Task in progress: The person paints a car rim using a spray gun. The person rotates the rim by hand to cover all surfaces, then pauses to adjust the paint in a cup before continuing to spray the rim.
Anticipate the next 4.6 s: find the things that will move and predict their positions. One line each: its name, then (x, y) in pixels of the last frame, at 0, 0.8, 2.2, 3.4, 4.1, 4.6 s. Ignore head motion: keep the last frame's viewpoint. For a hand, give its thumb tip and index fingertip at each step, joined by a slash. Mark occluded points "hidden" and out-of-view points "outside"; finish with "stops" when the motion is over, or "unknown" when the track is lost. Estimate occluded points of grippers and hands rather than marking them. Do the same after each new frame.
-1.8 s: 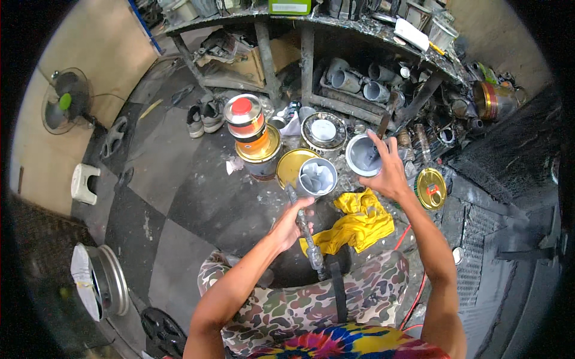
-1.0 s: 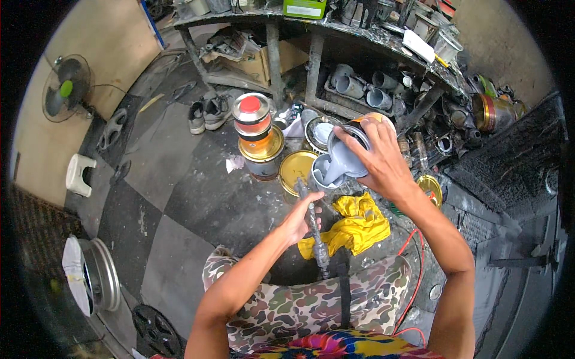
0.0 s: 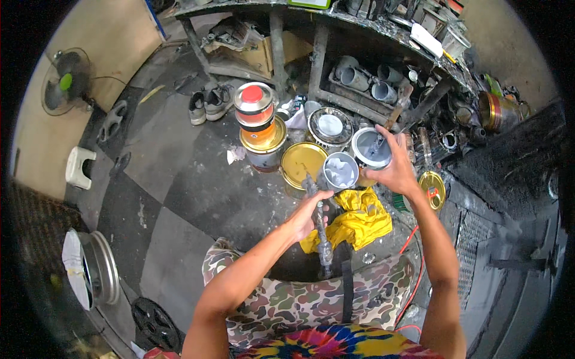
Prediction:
spray gun with paint cup and red hose: (322, 192) (309, 178) hidden hidden hidden hidden
open orange can of grey paint with stir stick: (371, 151) (357, 161) hidden hidden hidden hidden
left hand: (330, 192)/(325, 196) (318, 181)/(319, 184) unknown
right hand: (368, 174)/(380, 128) (360, 183)/(381, 162) unknown

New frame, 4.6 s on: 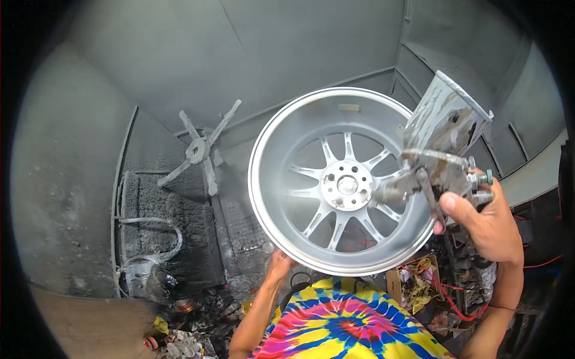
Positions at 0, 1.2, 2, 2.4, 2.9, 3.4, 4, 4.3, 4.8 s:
spray gun with paint cup and red hose: (440, 163) (459, 140) (444, 189) (427, 172) (432, 195) (411, 125) (447, 41) (512, 92) (544, 211)
silver-white alloy car rim: (346, 184) (352, 185) (355, 185) (356, 182) (353, 177) (365, 178) stops
left hand: (294, 249)/(295, 242) (278, 224)/(282, 220) (284, 219)/(287, 214) (338, 260)/(345, 258) (286, 219)/(293, 224) (298, 230)/(305, 226) (303, 233)/(311, 233) (328, 252)/(335, 252) (324, 245)/(330, 246)
right hand: (443, 191)/(439, 178) (453, 163)/(448, 161) (441, 216)/(434, 198) (419, 206)/(411, 187) (431, 233)/(420, 213) (411, 164)/(407, 166) (433, 56)/(435, 72) (499, 95)/(509, 119) (538, 228)/(536, 230)

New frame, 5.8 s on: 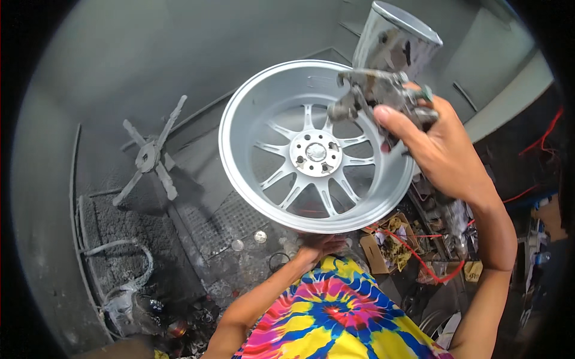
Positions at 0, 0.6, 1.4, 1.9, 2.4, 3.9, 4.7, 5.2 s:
spray gun with paint cup and red hose: (385, 88) (430, 138) (481, 182) (410, 239) (405, 243) (438, 247) (438, 248) (428, 268)
silver-white alloy car rim: (316, 151) (311, 150) (295, 144) (265, 138) (273, 139) (274, 142) (278, 142) (273, 140)
left hand: (332, 232)/(338, 233) (332, 230)/(340, 231) (319, 215)/(320, 210) (222, 203)/(231, 201) (169, 127)/(180, 137) (181, 102)/(161, 124) (178, 129)/(169, 159) (186, 105)/(170, 135)
right hand: (385, 116)/(383, 115) (433, 158)/(430, 163) (472, 198)/(465, 196) (403, 256)/(403, 244) (395, 259)/(401, 244) (427, 262)/(430, 253) (431, 268)/(429, 261) (424, 287)/(422, 278)

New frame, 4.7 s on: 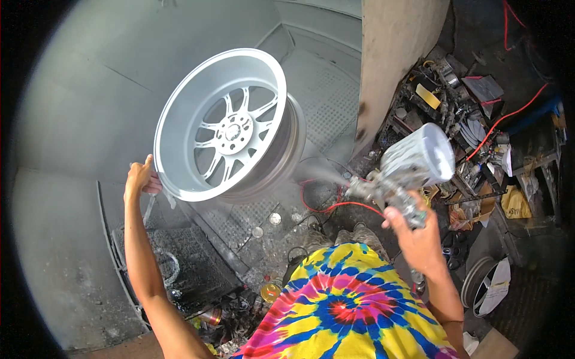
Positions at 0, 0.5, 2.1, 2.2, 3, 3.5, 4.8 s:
spray gun with paint cup and red hose: (395, 185) (386, 214) (390, 222) (423, 195) (443, 210) (402, 252) (400, 220)
silver-white alloy car rim: (231, 131) (231, 131) (228, 136) (228, 137) (226, 144) (226, 145) (230, 142)
left hand: (149, 153)/(153, 175) (152, 135)/(151, 159) (155, 105)/(153, 122) (156, 104)/(153, 124) (176, 74)/(169, 86) (207, 49)/(197, 56) (283, 44)/(268, 55)
right hand: (388, 213)/(390, 204) (377, 240)/(378, 228) (378, 257)/(378, 239) (406, 230)/(414, 214) (426, 230)/(431, 215) (384, 267)/(388, 250) (390, 236)/(391, 224)

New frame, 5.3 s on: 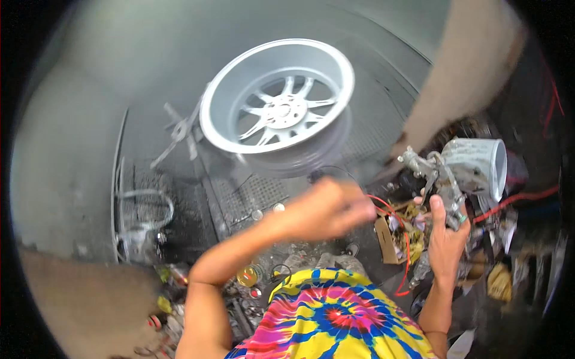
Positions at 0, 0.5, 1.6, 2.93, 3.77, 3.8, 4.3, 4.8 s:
spray gun with paint cup and red hose: (446, 174) (165, 189) (132, 242) (134, 235) stops
silver-white alloy car rim: (282, 110) (282, 110) (282, 110) (283, 90) (326, 23) (345, 29) (301, 120) (301, 123)
left hand: (367, 209)/(364, 201) (224, 242)/(228, 237) (149, 258)/(154, 261) (345, 138)/(371, 142) (342, 157)/(355, 155) (327, 160)/(340, 157) (217, 205)/(226, 199) (224, 193)/(235, 190)
right hand: (433, 195)/(432, 189) (168, 218)/(167, 193) (249, 273)/(253, 262) (270, 35)/(281, 38) unknown

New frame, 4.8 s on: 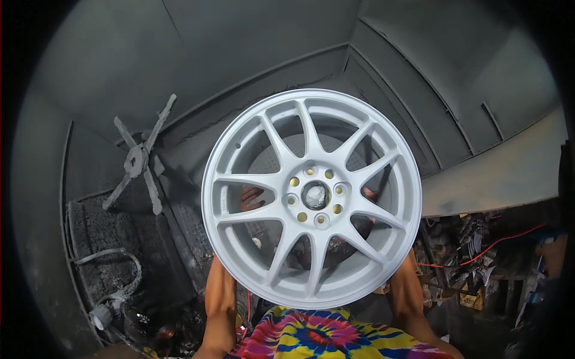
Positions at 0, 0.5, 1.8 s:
left hand: (210, 273)/(220, 265) (214, 227)/(226, 222) (129, 332)/(129, 334)
right hand: (398, 231)/(381, 233) (396, 219)/(379, 222) (278, 307)/(286, 312)

